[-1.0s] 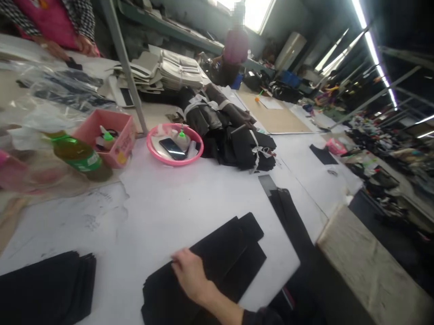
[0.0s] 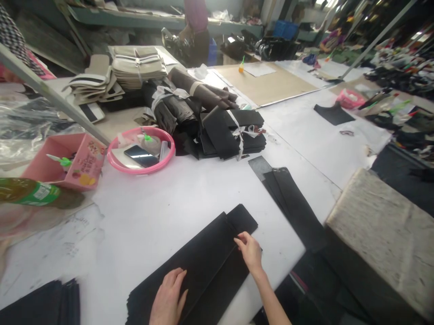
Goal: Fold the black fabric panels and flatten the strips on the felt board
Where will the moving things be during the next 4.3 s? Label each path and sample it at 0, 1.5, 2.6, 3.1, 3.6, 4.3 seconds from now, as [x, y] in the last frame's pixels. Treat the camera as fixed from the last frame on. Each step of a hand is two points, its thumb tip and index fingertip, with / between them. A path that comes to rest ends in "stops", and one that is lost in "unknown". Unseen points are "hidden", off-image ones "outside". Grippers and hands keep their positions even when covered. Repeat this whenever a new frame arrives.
bunch of long black fabric panels: [184, 271] [202, 267] [215, 282] [203, 282] [185, 280] [155, 278]
thin stack of long black fabric panels: [222, 291] [222, 291] [222, 291] [222, 291] [215, 286] [218, 291]
right hand: [237, 237]/[238, 240] [235, 254]/[237, 260] [252, 243]/[253, 248] [239, 247]/[240, 250] [258, 247]/[252, 235] [260, 249]/[251, 236]

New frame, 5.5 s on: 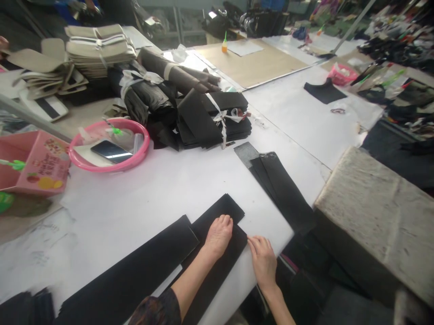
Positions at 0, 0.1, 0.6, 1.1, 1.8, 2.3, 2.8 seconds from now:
bunch of long black fabric panels: [129, 278] [129, 278] [129, 278] [129, 278] [129, 278] [155, 286] [181, 295]
thin stack of long black fabric panels: [210, 280] [210, 278] [219, 265] [220, 262] hidden hidden hidden
left hand: [231, 228]/[233, 222] [234, 229]/[233, 224] [234, 219]/[233, 216] [226, 215]/[231, 207] unknown
right hand: [250, 242]/[249, 238] [246, 235]/[246, 234] [243, 226]/[244, 230] [242, 226]/[244, 229] [165, 238]/[171, 230] unknown

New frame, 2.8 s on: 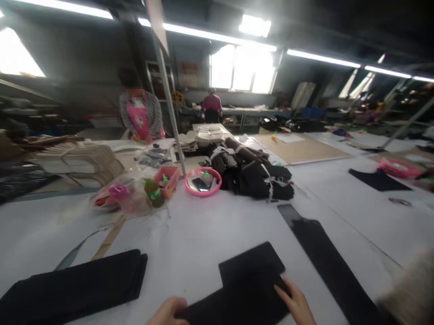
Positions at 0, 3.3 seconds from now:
bunch of long black fabric panels: [229, 307] [95, 285]
left hand: [188, 320]/[186, 312] outside
right hand: [274, 285]/[273, 283] [152, 237]/[155, 232]

